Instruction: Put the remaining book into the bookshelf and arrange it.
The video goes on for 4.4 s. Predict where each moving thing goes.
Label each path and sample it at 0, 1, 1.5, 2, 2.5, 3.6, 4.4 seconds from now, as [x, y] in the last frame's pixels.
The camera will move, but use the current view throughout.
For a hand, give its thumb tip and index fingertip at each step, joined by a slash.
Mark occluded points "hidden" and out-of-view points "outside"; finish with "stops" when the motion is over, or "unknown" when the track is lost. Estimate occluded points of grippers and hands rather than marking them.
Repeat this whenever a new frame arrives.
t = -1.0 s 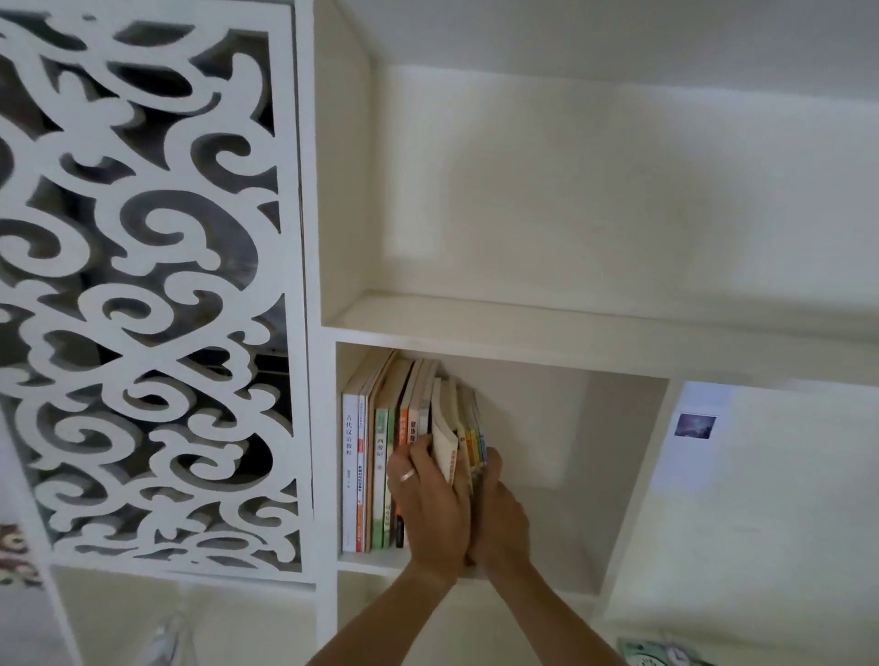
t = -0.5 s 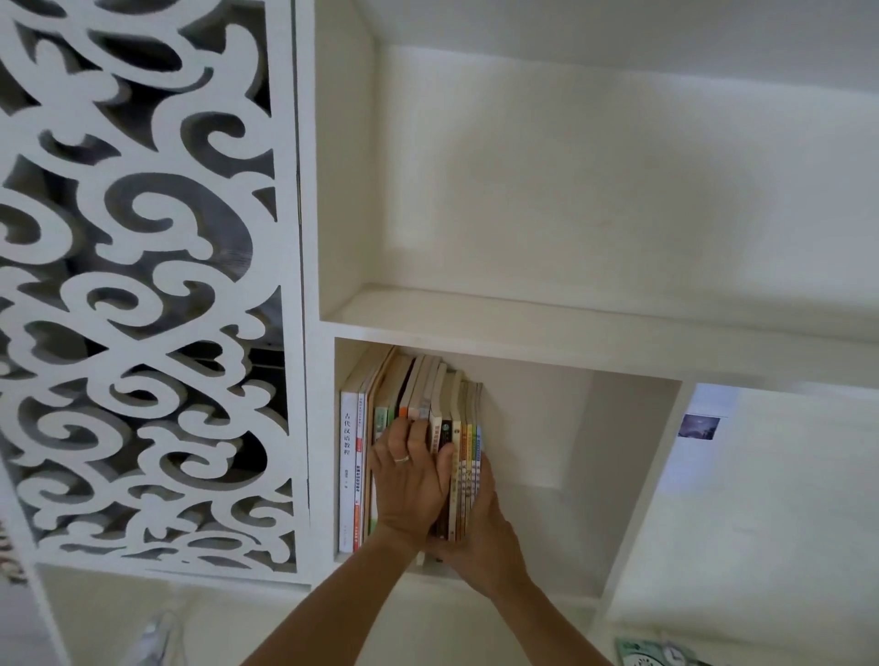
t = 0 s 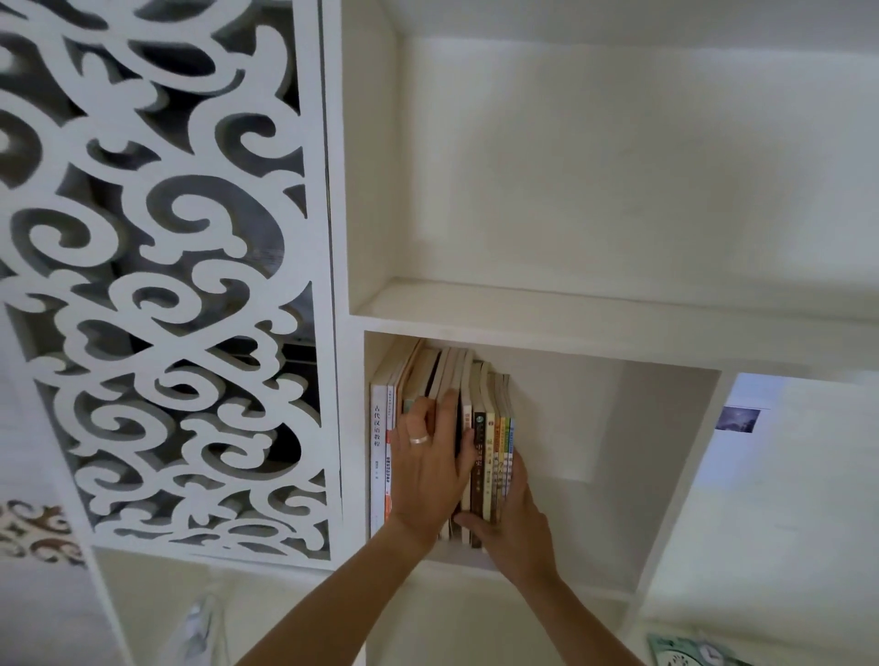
left hand: [461, 428]/[452, 398] [454, 419]/[444, 395] [460, 441]/[439, 434] [468, 504]/[447, 484] [452, 468]/[448, 456] [456, 496]/[434, 465] [444, 425]/[456, 390]
right hand: [451, 515]/[514, 444] [456, 503]/[517, 448] [452, 502]/[510, 448] [455, 502]/[508, 448] [454, 504]/[509, 445] [442, 515]/[509, 448] [440, 424]/[489, 377]

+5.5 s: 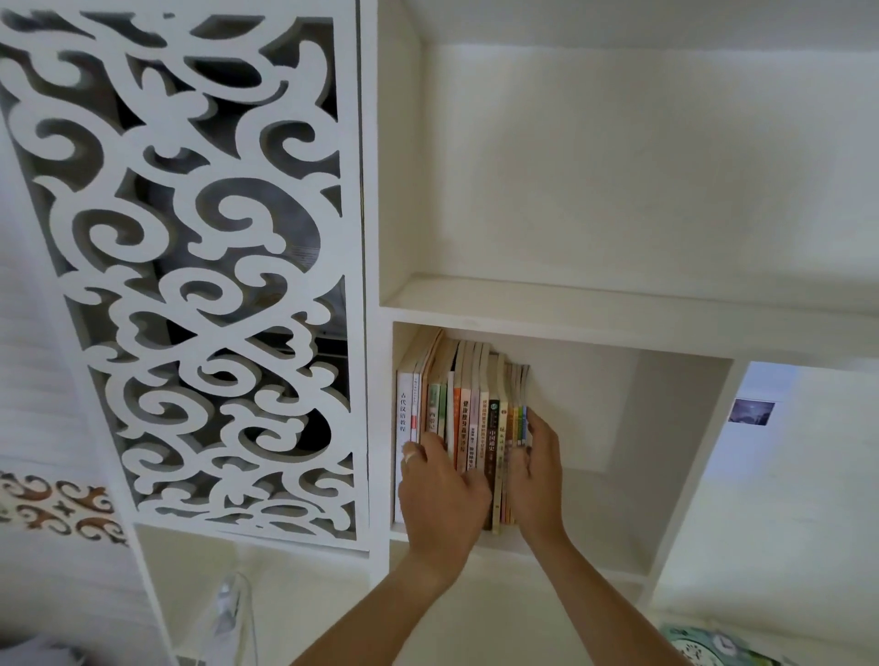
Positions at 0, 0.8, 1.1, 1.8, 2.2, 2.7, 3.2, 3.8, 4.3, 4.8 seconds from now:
thin pink book: hidden hidden [440, 454] [507, 521] [530, 483] [559, 445] [525, 448] [523, 438] stops
left hand: [462, 461]/[443, 443] [466, 446]/[454, 455] [447, 444]/[449, 444] [504, 436]/[518, 438] [513, 411]/[526, 412] [509, 420]/[509, 393] [470, 466]/[448, 379] [476, 468]/[448, 378] [469, 481]/[450, 376] [467, 435]/[447, 377]
right hand: [520, 445]/[521, 408] [508, 451]/[521, 410] [508, 455]/[521, 410] [521, 475]/[521, 442] [552, 553]/[546, 476] [543, 491]/[556, 451] [481, 509]/[519, 425] [471, 522]/[524, 428] [473, 519]/[516, 427] [454, 495]/[526, 413]

